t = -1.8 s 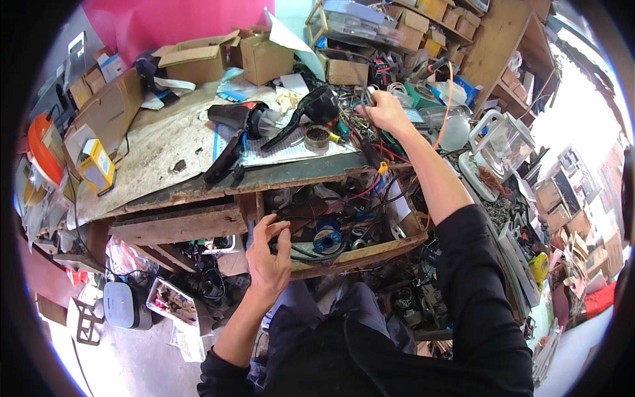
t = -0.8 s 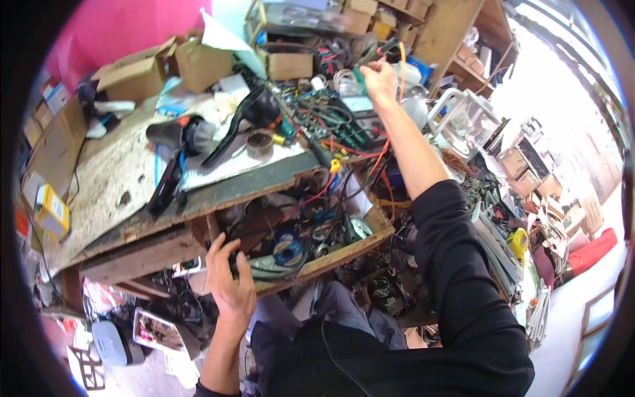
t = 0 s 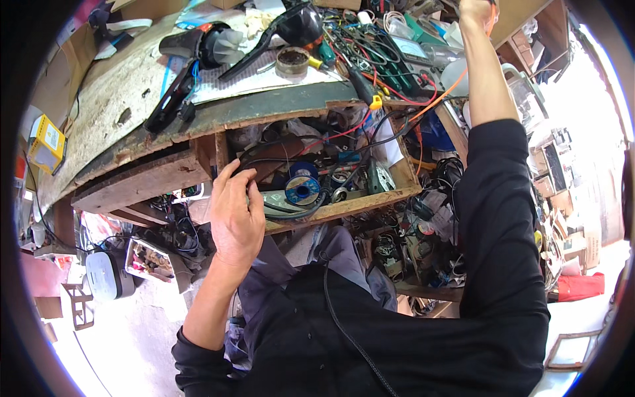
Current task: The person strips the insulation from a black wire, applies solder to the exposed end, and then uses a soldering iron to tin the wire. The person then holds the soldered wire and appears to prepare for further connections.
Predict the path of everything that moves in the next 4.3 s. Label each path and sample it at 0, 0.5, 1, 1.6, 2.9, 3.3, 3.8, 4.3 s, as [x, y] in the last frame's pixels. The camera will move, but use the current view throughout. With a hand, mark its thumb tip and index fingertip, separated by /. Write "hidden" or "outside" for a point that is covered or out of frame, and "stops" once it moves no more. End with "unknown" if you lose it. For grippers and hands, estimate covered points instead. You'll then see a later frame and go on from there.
gray and orange soldering iron: [452, 29] [465, 83] [419, 140] [393, 165] [372, 171] stops
left hand: [251, 186]/[251, 173] [253, 165]/[251, 155] [279, 132]/[268, 126] [278, 135]/[276, 128] [282, 156]/[280, 149] stops
right hand: outside [500, 101]/[477, 81] [458, 143]/[434, 135] [430, 176]/[418, 162] [393, 188]/[397, 171] unknown

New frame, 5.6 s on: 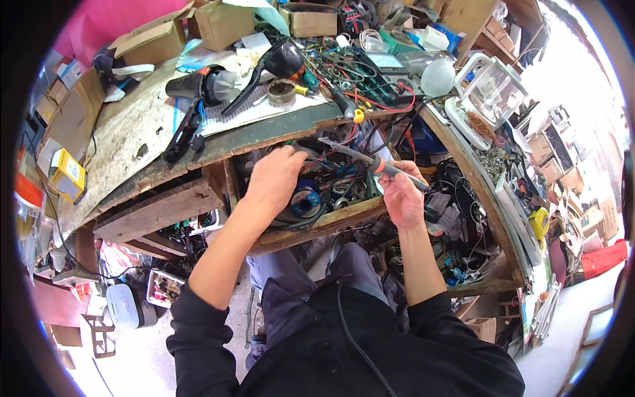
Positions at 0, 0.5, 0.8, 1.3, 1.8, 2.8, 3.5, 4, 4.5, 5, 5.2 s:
gray and orange soldering iron: [379, 166] [367, 176] [365, 179] [365, 181] [366, 180] [366, 181] [374, 177] [373, 173] [367, 169] stops
left hand: [296, 168]/[300, 158] [280, 182]/[279, 168] stops
right hand: [400, 176]/[401, 164] [388, 186]/[389, 173] [386, 190]/[389, 176] [386, 191]/[388, 176] [386, 191]/[388, 176] [388, 191]/[388, 177] [397, 183]/[394, 171] [394, 171]/[394, 166] [389, 162]/[391, 168] [390, 158]/[391, 165] [388, 157]/[390, 164]

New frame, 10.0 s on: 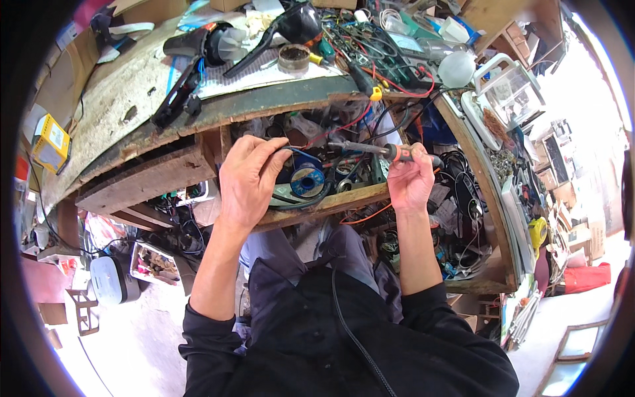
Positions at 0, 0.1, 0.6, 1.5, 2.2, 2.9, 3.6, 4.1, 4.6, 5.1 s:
left hand: [283, 153]/[282, 141] [286, 152]/[284, 141] [283, 163]/[283, 157] [286, 165]/[287, 159] [285, 164]/[286, 158] [282, 161]/[283, 155] [284, 167]/[284, 159] stops
right hand: [419, 149]/[418, 155] [418, 149]/[418, 156] [412, 145]/[413, 153] [410, 144]/[410, 154] [407, 146]/[406, 154] [408, 144]/[408, 156] [428, 144]/[430, 159] [427, 148]/[431, 160] stops

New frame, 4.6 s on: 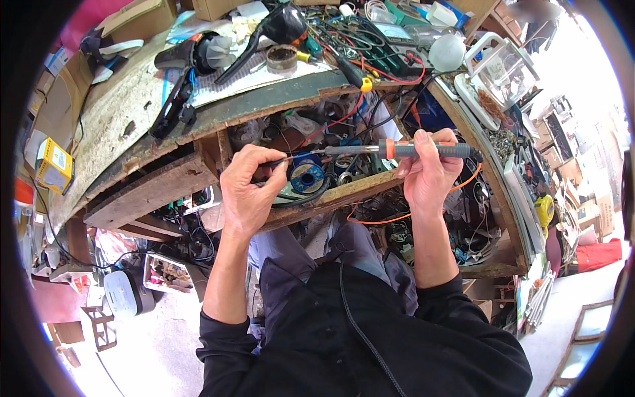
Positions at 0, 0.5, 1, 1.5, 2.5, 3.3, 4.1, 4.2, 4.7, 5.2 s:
gray and orange soldering iron: [390, 149] [393, 146] [379, 165] [371, 170] [369, 172] [380, 160] [376, 162] [380, 157] stops
right hand: [421, 134]/[427, 145] [425, 134]/[429, 146] [402, 162]/[418, 163] [388, 173]/[409, 168] [383, 173]/[404, 169] [408, 155]/[420, 160] [403, 152]/[417, 158] [412, 150]/[421, 154] [415, 143]/[419, 151] [410, 145]/[415, 153]

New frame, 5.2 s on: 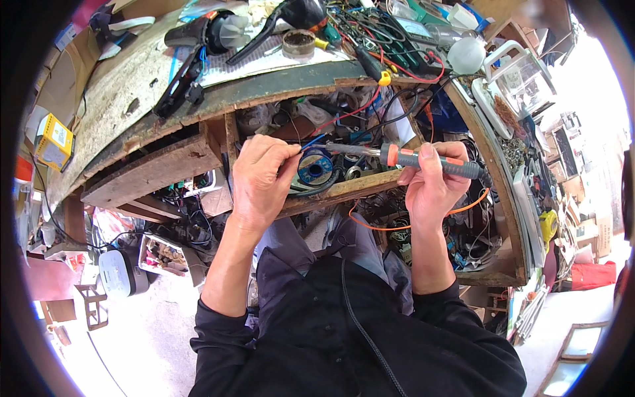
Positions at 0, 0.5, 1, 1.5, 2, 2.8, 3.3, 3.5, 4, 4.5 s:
gray and orange soldering iron: [394, 155] [391, 155] [390, 157] [400, 155] [406, 146] [407, 127] [419, 135] [432, 142] [436, 147] [447, 154]
black two-core cable: [304, 194] [304, 194] [304, 194] [304, 194] [301, 195] [275, 198] [263, 184] [263, 177] [259, 165] [271, 146]
right hand: [426, 146]/[430, 154] [424, 146]/[429, 153] [420, 148]/[426, 154] [433, 145]/[437, 153] [440, 141]/[442, 148] [439, 132]/[441, 128] [451, 141]/[452, 138] [460, 147]/[461, 144] [465, 152]/[465, 151] [473, 159]/[474, 158]

